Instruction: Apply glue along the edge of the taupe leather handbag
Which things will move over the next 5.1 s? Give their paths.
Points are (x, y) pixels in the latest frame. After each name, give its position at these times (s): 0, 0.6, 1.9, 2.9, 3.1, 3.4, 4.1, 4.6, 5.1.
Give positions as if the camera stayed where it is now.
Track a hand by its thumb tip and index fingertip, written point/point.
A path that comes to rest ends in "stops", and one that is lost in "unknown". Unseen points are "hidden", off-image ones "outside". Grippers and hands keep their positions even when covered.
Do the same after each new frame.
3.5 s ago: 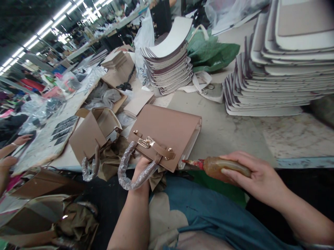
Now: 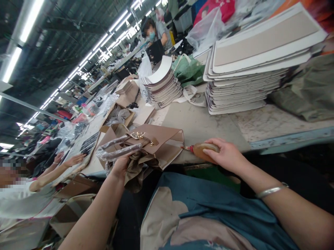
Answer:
taupe leather handbag: (152, 147) (155, 146) (162, 128) (166, 124) (167, 124) (166, 124) (168, 123) (169, 123) (171, 121)
amber glue bottle with red nozzle: (204, 151) (202, 151) (203, 145) (207, 137) (207, 143) (208, 145) (206, 142) (207, 139) (207, 129)
left hand: (139, 150)/(142, 148) (139, 144)/(142, 141) (156, 115)/(162, 112) (161, 110)/(168, 109) (161, 110)/(168, 109) (163, 109)/(169, 108) (164, 108)/(171, 107) (166, 106)/(172, 106) (169, 103)/(174, 102)
right hand: (205, 151)/(204, 147) (204, 151)/(202, 146) (208, 150)/(204, 143) (211, 142)/(209, 135) (211, 142)/(209, 136) (211, 143)/(210, 137) (209, 142)/(208, 136) (211, 141)/(209, 134) (212, 129)/(209, 123)

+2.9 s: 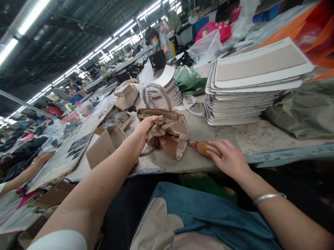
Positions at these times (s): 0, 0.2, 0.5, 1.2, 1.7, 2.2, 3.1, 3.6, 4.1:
taupe leather handbag: (166, 132) (167, 133) (166, 132) (169, 131) (169, 131) (171, 129) (173, 128) (174, 129) hidden
amber glue bottle with red nozzle: (206, 149) (205, 154) (206, 156) (205, 153) (206, 150) (206, 140) (215, 129) (218, 120) (218, 120)
left hand: (162, 118)/(169, 118) (163, 118)/(169, 117) (164, 117)/(170, 117) (166, 116)/(172, 116) (167, 115)/(173, 115) (170, 111)/(175, 111) (172, 110)/(178, 111) (173, 110)/(178, 111) unknown
right hand: (210, 153)/(207, 146) (210, 154)/(207, 147) (210, 155)/(208, 148) (208, 153)/(207, 147) (210, 152)/(208, 146) (211, 141)/(208, 134) (224, 137)/(217, 129) (226, 128)/(222, 118) (225, 127)/(222, 116)

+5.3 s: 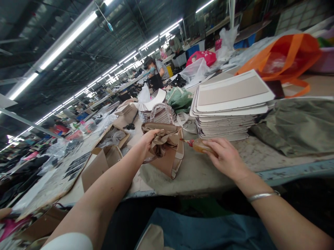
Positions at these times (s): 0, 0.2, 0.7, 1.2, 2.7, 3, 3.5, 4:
amber glue bottle with red nozzle: (201, 147) (201, 153) (200, 153) (198, 159) (200, 160) (201, 161) stops
right hand: (209, 150)/(203, 143) (208, 155)/(201, 149) (209, 157)/(200, 152) (206, 161)/(198, 156) (203, 161)/(200, 155) (203, 160)/(201, 155) stops

